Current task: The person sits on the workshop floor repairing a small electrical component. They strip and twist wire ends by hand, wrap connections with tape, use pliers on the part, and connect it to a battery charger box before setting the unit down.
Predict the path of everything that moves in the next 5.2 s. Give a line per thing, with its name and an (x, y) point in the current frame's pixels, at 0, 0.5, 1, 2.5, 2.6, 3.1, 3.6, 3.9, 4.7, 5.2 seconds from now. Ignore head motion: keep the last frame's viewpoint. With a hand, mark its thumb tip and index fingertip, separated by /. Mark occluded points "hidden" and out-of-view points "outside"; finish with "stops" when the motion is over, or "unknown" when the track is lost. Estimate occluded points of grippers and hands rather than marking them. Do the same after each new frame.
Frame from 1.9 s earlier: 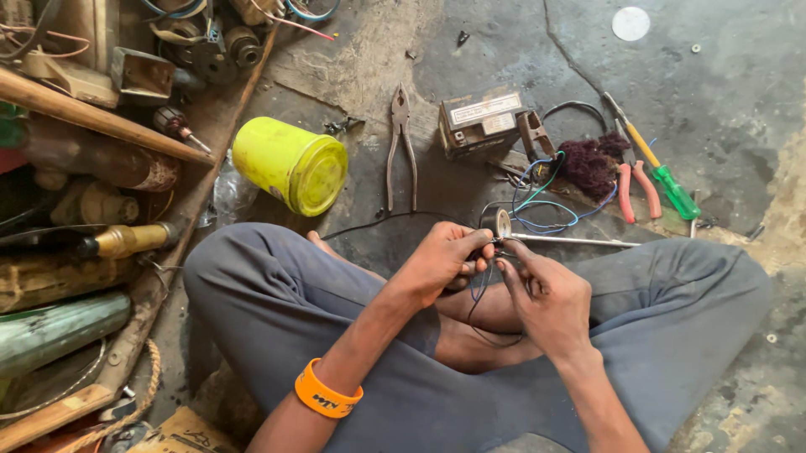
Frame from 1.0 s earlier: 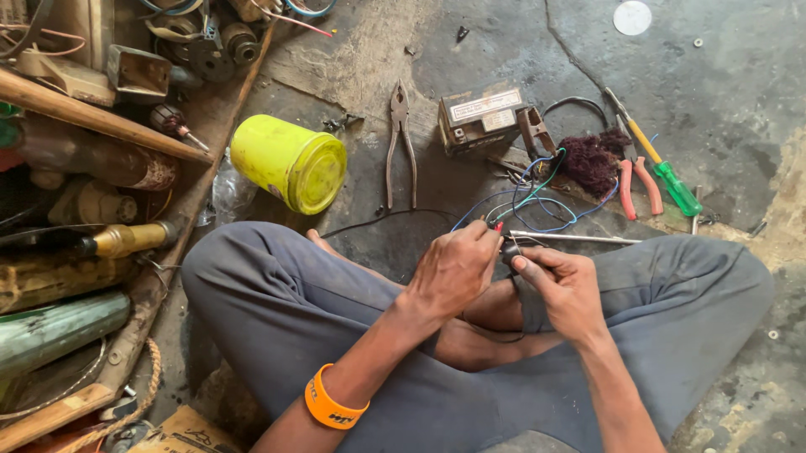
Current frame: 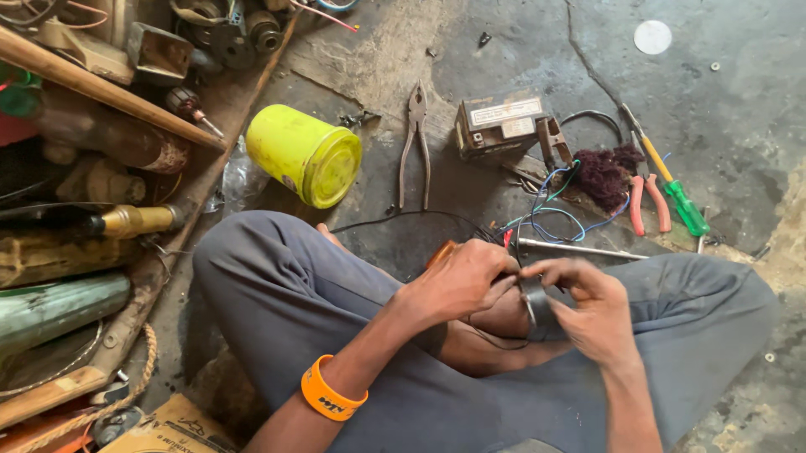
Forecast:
black electrical tape roll: (535, 303) (545, 262) (539, 255) (546, 285) (562, 277) (526, 246) (519, 264) (520, 273) (548, 250) (525, 243)
small switch with blue, green and black wires: (514, 258) (530, 276) (537, 275) (523, 261) (528, 263) (541, 270) (533, 267) (526, 250) (532, 264) (524, 263)
left hand: (517, 284)/(518, 274) (518, 296)/(529, 284) (527, 280)/(551, 248) (520, 264)/(526, 255) (522, 271)/(526, 265) (522, 278)/(545, 260) (516, 260)/(521, 245) (520, 252)/(516, 243) (524, 279)/(525, 265) (517, 257)/(510, 247)
right hand: (541, 295)/(544, 277) (540, 259)/(558, 251) (532, 263)/(520, 260) (563, 277)/(559, 258) (566, 266)/(573, 253) (533, 258)/(521, 257) (541, 265)/(526, 255) (538, 273)/(532, 259) (551, 249)/(564, 239) (541, 270)/(532, 251)

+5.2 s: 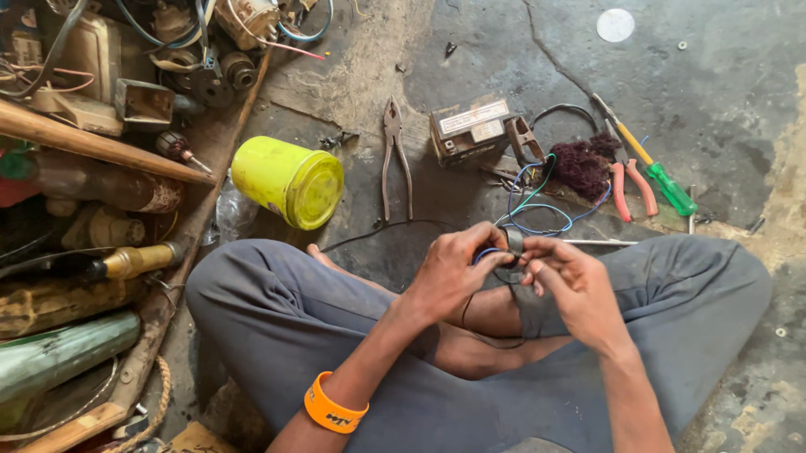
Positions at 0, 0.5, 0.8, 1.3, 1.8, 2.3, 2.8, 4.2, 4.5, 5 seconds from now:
black electrical tape roll: (511, 242) (511, 280) (524, 285) (540, 247) (504, 238) (510, 261) (509, 257) (497, 243) (499, 261) (502, 259)
left hand: (506, 256)/(498, 247) (501, 249)/(505, 252) (508, 257)/(514, 261) (517, 278)/(517, 261) (512, 261)/(494, 240) (522, 288)/(499, 242) (506, 270)/(499, 243) (509, 271)/(500, 247) (511, 278)/(491, 254) (502, 258)/(494, 234)

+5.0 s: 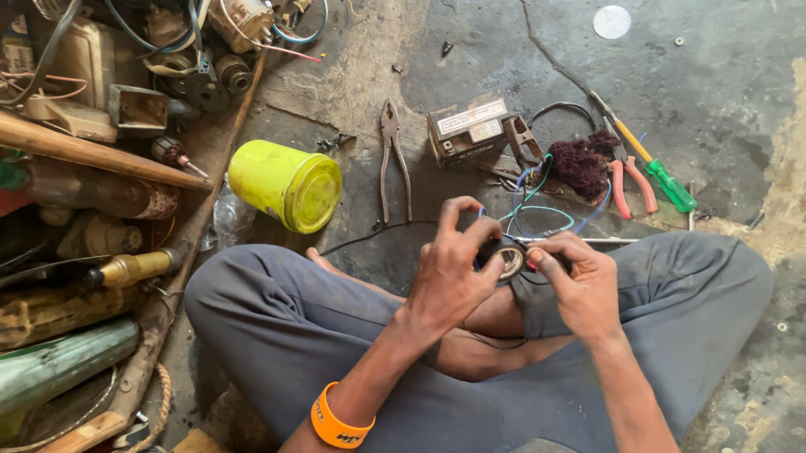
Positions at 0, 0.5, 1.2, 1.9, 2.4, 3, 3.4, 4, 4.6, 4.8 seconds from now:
black electrical tape roll: (502, 259) (477, 257) (512, 236) (487, 253) (491, 257) (496, 260) (492, 259) (491, 255) (514, 250) (506, 246)
small switch with blue, green and black wires: (529, 258) (499, 255) (515, 260) (514, 246) (520, 254) (513, 252) (515, 252) (507, 259) (525, 265) (517, 264)
left hand: (502, 258)/(495, 234) (479, 245)/(469, 233) (504, 275)/(508, 242) (498, 257)/(503, 230) (497, 253)/(506, 240) (509, 265)/(494, 236) (510, 266)/(493, 249) (489, 246)/(477, 233) (512, 285)/(503, 238) (524, 268)/(498, 248)
right hand: (530, 255)/(526, 250) (506, 278)/(500, 267) (527, 267)/(524, 272) (530, 253)/(541, 242) (545, 249)/(538, 229) (521, 260)/(520, 250) (525, 257)/(523, 250) (508, 273)/(513, 266) (529, 268)/(529, 268) (519, 266)/(520, 267)

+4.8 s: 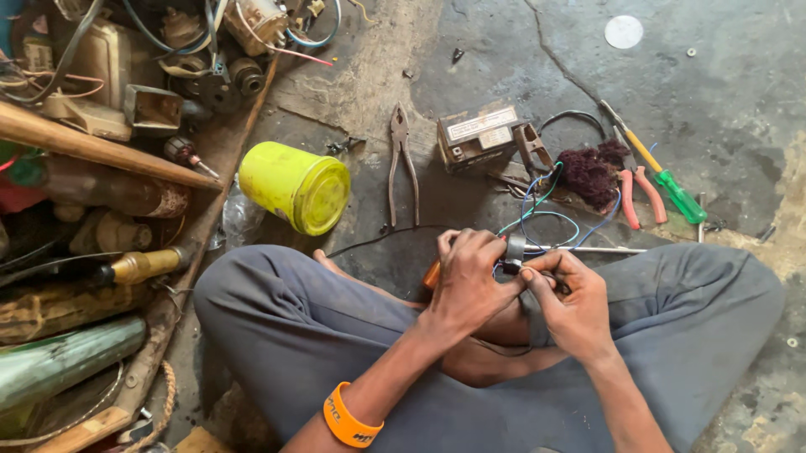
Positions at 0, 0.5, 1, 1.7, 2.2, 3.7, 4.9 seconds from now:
black electrical tape roll: (513, 253) (510, 274) (499, 264) (506, 249) (504, 258) (502, 268) (511, 272)
left hand: (531, 275)/(505, 255) (514, 281)/(500, 263) (502, 272)/(485, 251) (485, 254)/(494, 253) (501, 269)/(497, 236) (502, 278)/(507, 250) (502, 255)/(495, 248)
right hand: (525, 273)/(526, 274) (525, 268)/(533, 270) (523, 269)/(532, 267) (516, 277)/(515, 280) (533, 265)/(531, 265) (519, 276)/(520, 280) (549, 270)/(560, 252)

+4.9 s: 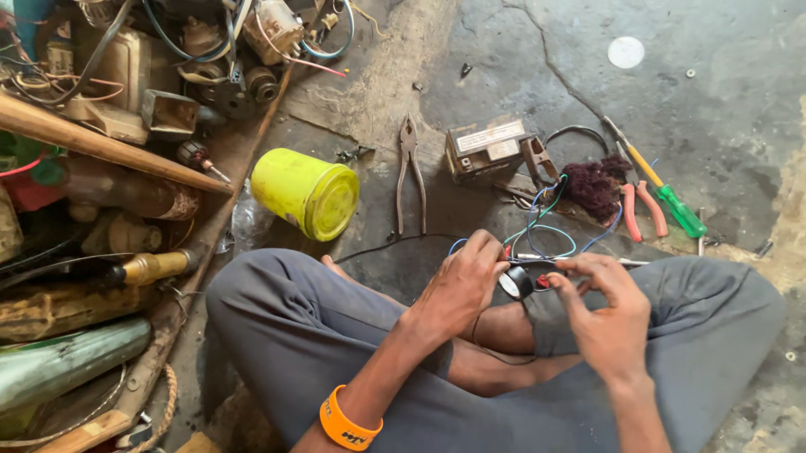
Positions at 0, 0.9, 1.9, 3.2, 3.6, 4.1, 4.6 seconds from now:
black electrical tape roll: (515, 282) (520, 280) (529, 258) (530, 252) (520, 266) (544, 258) (518, 266)
left hand: (506, 265)/(499, 258) (509, 268)/(508, 262) (520, 281)/(524, 251) (511, 277)/(530, 254) (512, 262)/(516, 252) (511, 275)/(518, 265) (503, 264)/(504, 257)
right hand: (553, 281)/(564, 263) (528, 295)/(523, 285) (526, 292)/(534, 270) (534, 292)/(553, 228) (528, 283)/(526, 266) (580, 288)/(561, 260) (515, 288)/(522, 256)

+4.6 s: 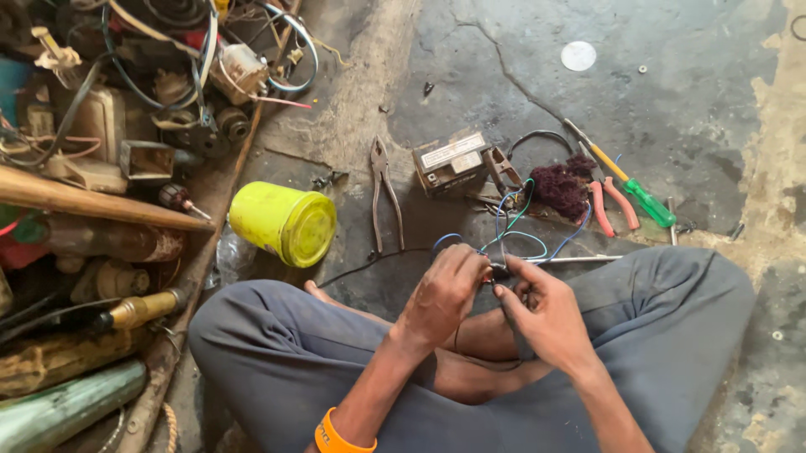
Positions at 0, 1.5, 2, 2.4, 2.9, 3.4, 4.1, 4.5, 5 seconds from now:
black electrical tape roll: (500, 272) (493, 247) (508, 264) (545, 274) (506, 307) (538, 323) (601, 208) stops
small switch with blue, green and black wires: (491, 269) (484, 262) (495, 274) (499, 265) (500, 268) (490, 239) (523, 256) (521, 272) (514, 270)
left hand: (482, 272)/(481, 265) (477, 265)/(472, 261) (488, 272)/(485, 276) (493, 277)/(487, 270) (510, 281)/(510, 278) (481, 222)/(477, 230) (508, 258)/(515, 262) (512, 295)/(505, 291) (504, 266)/(515, 277)
right hand: (499, 294)/(504, 262) (498, 301)/(508, 263) (512, 283)/(509, 252) (512, 286)/(505, 279) (492, 316)/(491, 299) (525, 304)/(539, 273) (535, 243)/(523, 244) (527, 254)/(515, 256) (517, 259)/(505, 258)

